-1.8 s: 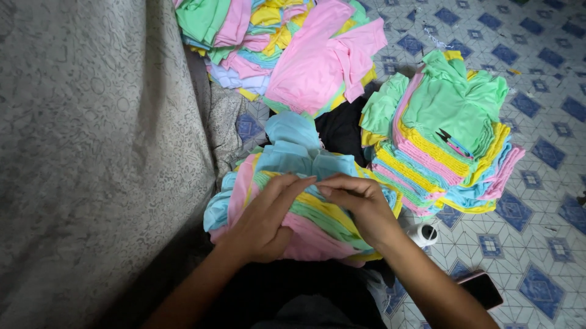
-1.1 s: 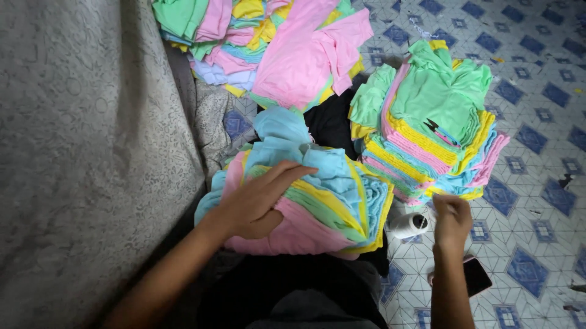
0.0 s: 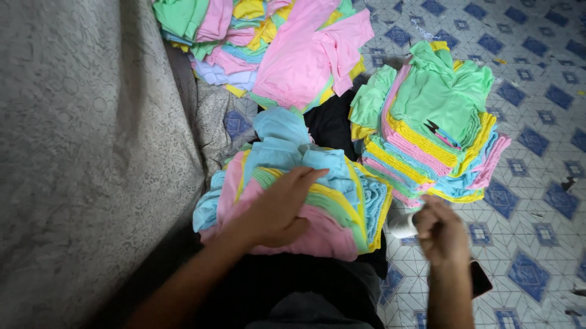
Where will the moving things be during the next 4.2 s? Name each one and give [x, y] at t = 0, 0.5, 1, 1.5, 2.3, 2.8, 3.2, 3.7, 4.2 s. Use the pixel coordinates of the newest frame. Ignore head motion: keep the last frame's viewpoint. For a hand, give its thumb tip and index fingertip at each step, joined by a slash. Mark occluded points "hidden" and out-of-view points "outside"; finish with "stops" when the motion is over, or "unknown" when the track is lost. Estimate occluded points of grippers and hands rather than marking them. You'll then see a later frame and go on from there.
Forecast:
sewing needle with white thread: hidden hidden [310, 228] [312, 229] hidden hidden [339, 236] [327, 218] [318, 183]
left hand: [306, 217]/[325, 170] [305, 208]/[317, 160] [308, 210]/[312, 162] [319, 220]/[319, 175] [319, 221]/[319, 176] [313, 224]/[323, 180] [308, 224]/[318, 181] [310, 219]/[318, 190] [316, 215]/[327, 193]
right hand: [425, 208]/[423, 199] [315, 252]/[317, 258] [309, 248]/[308, 254] [321, 232]/[317, 240] [321, 235]/[317, 241] [323, 226]/[320, 233] [324, 236]/[317, 230] [314, 221]/[321, 200] [320, 214]/[319, 199]

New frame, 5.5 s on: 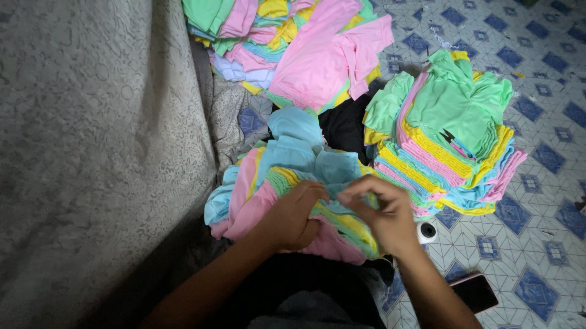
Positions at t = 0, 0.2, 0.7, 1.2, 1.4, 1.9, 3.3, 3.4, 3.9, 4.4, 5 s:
sewing needle with white thread: [341, 196] [337, 194] [328, 190] [319, 187] [320, 187] hidden [370, 195] [374, 198] [354, 191] [351, 183] [342, 191]
left hand: [314, 208]/[329, 194] [304, 209]/[318, 195] [302, 207]/[317, 191] [303, 196]/[317, 182] [302, 197]/[319, 183] [312, 205]/[324, 196] [332, 210]/[337, 195] [331, 203]/[334, 189] [333, 196]/[334, 178] [340, 209]/[344, 190] [340, 215]/[341, 201]
right hand: [339, 198]/[339, 194] [490, 156]/[492, 157] [571, 187]/[569, 180] [318, 190]/[320, 194] [318, 191]/[320, 194] [352, 198]/[351, 211] [359, 201]/[360, 209] [362, 204]/[356, 207] [355, 195]/[348, 197] [346, 188]/[340, 194] [350, 183]/[348, 180]

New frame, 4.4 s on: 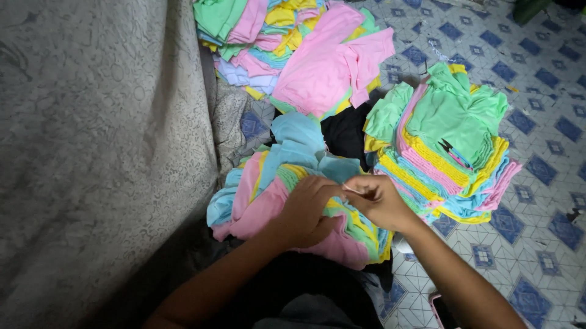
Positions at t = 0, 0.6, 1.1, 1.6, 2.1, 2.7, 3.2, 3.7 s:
sewing needle with white thread: [351, 189] [342, 196] [335, 203] hidden hidden hidden hidden hidden
left hand: [340, 214]/[344, 196] [340, 219]/[341, 206] [327, 207]/[331, 199] [323, 208]/[326, 198] [337, 248]/[333, 230] [333, 244]/[324, 242] [335, 243]/[326, 239] [336, 237]/[334, 237]
right hand: [345, 193]/[339, 200] [349, 189]/[348, 186] [332, 207]/[335, 204] unknown

